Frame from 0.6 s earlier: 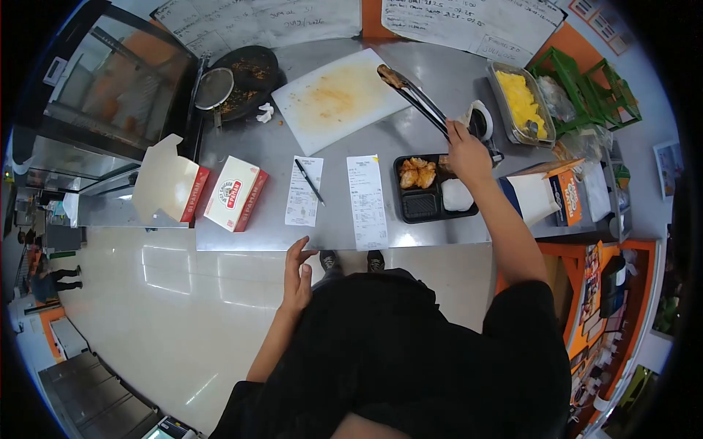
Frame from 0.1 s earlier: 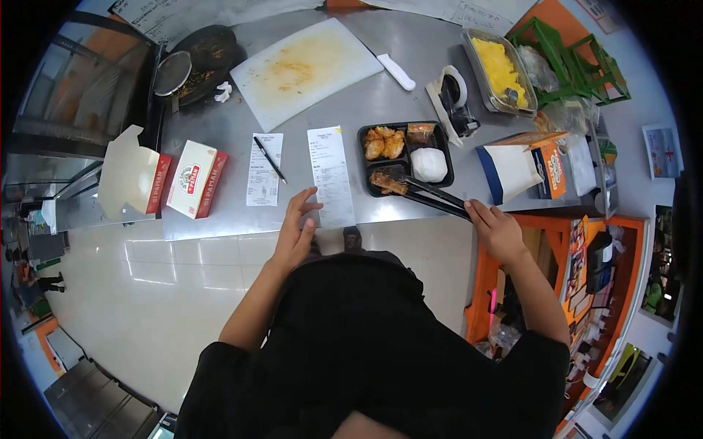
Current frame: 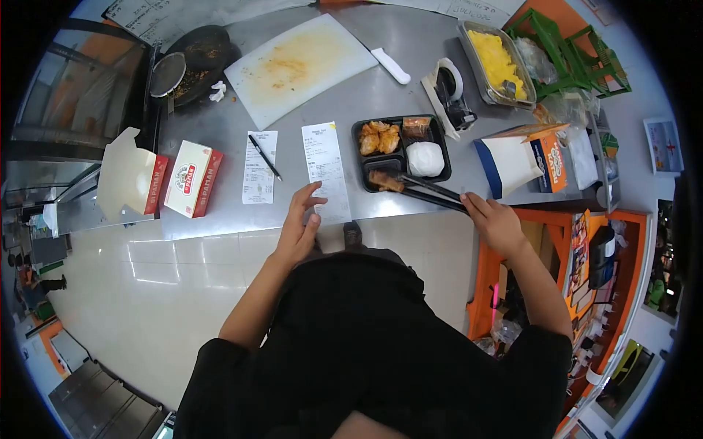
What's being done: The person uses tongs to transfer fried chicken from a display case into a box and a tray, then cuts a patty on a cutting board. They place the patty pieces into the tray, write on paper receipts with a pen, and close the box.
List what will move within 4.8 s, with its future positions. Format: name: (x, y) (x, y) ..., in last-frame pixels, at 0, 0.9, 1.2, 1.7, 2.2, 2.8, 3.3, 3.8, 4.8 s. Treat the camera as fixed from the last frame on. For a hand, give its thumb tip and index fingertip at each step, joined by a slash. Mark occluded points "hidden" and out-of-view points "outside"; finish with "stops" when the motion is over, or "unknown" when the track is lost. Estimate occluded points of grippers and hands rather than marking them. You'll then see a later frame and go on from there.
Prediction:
black metal tongs: (431, 191) (425, 110) (335, 42) (348, 70) stops
black pen: (265, 157) (265, 157) (265, 157) (265, 157) (265, 157) (265, 157) (262, 155) (324, 212) (360, 213)
left hand: (319, 215)/(316, 185) (310, 230)/(304, 202) (293, 261)/(280, 232) (282, 254)/(274, 235) (365, 193)/(360, 174) (354, 186)/(349, 176) (281, 169)/(273, 186) (315, 231)/(310, 225) (312, 207)/(309, 181)
right hand: (481, 218)/(466, 195) (460, 159)/(469, 117) (344, 66)/(362, 43) (434, 149)/(438, 145) (449, 175)/(449, 172) (443, 182)/(443, 183) (422, 192)/(420, 184) (347, 235)/(347, 217) (330, 200)/(338, 199)

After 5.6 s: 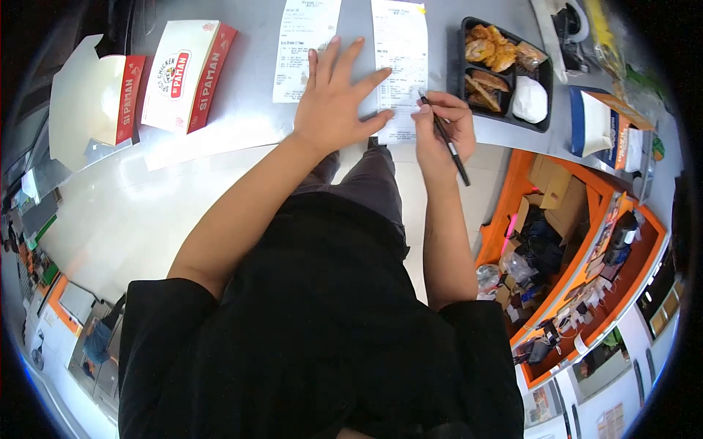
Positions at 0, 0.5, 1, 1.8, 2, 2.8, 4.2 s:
black pen: (444, 137) (409, 64) (404, 68) (404, 68) (404, 68) (404, 68) (413, 6)
long paper receipt: (401, 70) (401, 70) (401, 70) (401, 70) (401, 70) (401, 70) (366, 66)
left hand: (388, 115)/(390, 74) (386, 114)/(382, 74) (342, 74)/(326, 49) (344, 81)/(329, 63) (345, 69)/(335, 54) (351, 29)/(336, 11) (364, 120)/(364, 91)
right hand: (420, 106)/(434, 107) (418, 100)/(433, 91) (518, 145)/(517, 144) (544, 151)/(537, 146) (548, 159)/(542, 149) (544, 166)/(541, 156) (434, 53)/(434, 29)

